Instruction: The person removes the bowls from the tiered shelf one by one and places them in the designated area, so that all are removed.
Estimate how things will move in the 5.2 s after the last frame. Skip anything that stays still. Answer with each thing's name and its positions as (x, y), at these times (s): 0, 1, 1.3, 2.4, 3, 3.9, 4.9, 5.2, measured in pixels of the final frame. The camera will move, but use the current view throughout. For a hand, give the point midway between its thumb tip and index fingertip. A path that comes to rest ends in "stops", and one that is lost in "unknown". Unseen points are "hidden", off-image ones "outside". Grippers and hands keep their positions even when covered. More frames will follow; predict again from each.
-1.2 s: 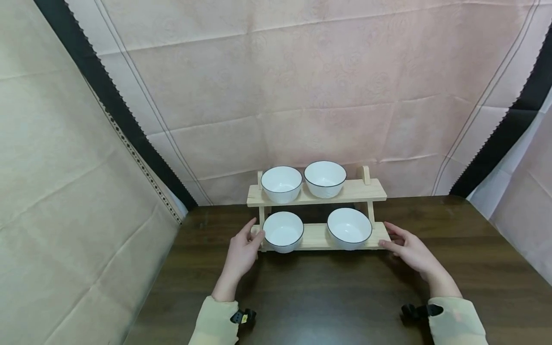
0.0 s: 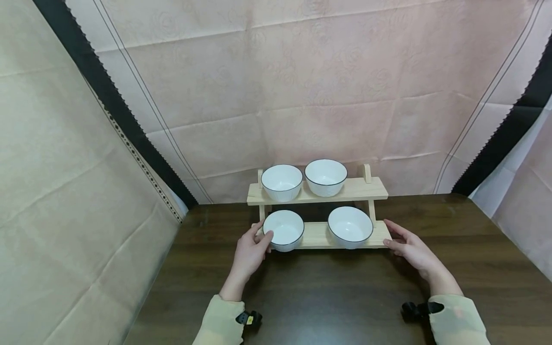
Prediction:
white bowl with dark rim: (284, 230) (283, 231) (284, 233) (347, 278) (370, 282) (380, 280) stops
left hand: (267, 225) (264, 227) (265, 229) (329, 263) (351, 264) (360, 263) stops

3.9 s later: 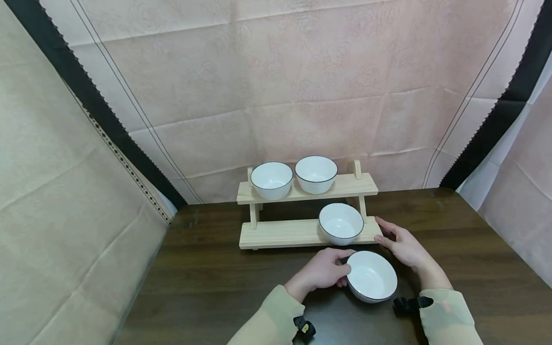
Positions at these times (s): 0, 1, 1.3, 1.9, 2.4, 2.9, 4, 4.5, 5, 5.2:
left hand: (352, 260) (353, 262) (353, 262) (351, 260) (344, 255) (332, 240) (320, 218) (321, 214) stops

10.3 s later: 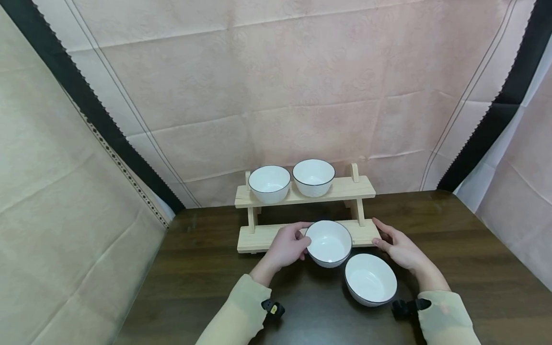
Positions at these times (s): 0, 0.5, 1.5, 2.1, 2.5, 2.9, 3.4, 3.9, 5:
white bowl with dark rim: (329, 243) (327, 253) (321, 268) (321, 275) stops
left hand: (311, 232) (308, 241) (305, 254) (305, 259) (305, 262) stops

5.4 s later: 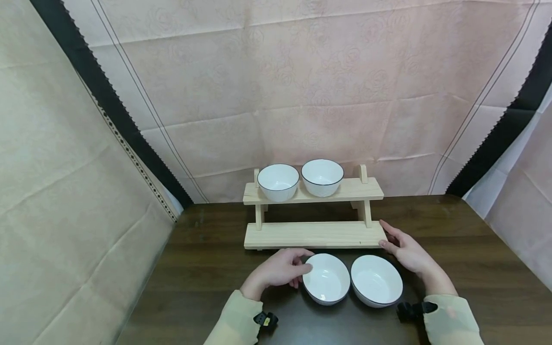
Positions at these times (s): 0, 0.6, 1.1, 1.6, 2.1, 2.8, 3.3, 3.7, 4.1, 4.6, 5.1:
left hand: (312, 263) (300, 247) (282, 223) (258, 194) (253, 179) (262, 175) stops

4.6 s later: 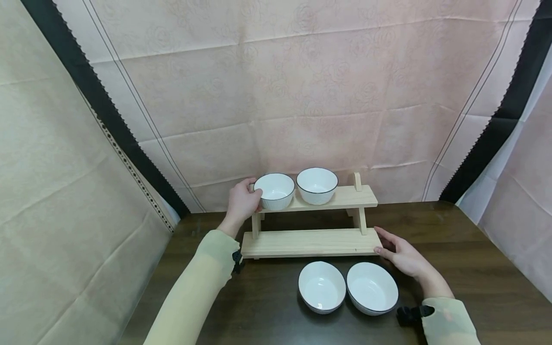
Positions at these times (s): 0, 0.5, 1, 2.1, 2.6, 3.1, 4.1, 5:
white bowl with dark rim: (274, 191) (273, 191) (271, 191) (272, 196) (266, 212) (271, 245) (272, 281) (272, 287)
left hand: (255, 184) (255, 185) (254, 186) (252, 190) (248, 206) (253, 236) (262, 263) (264, 268)

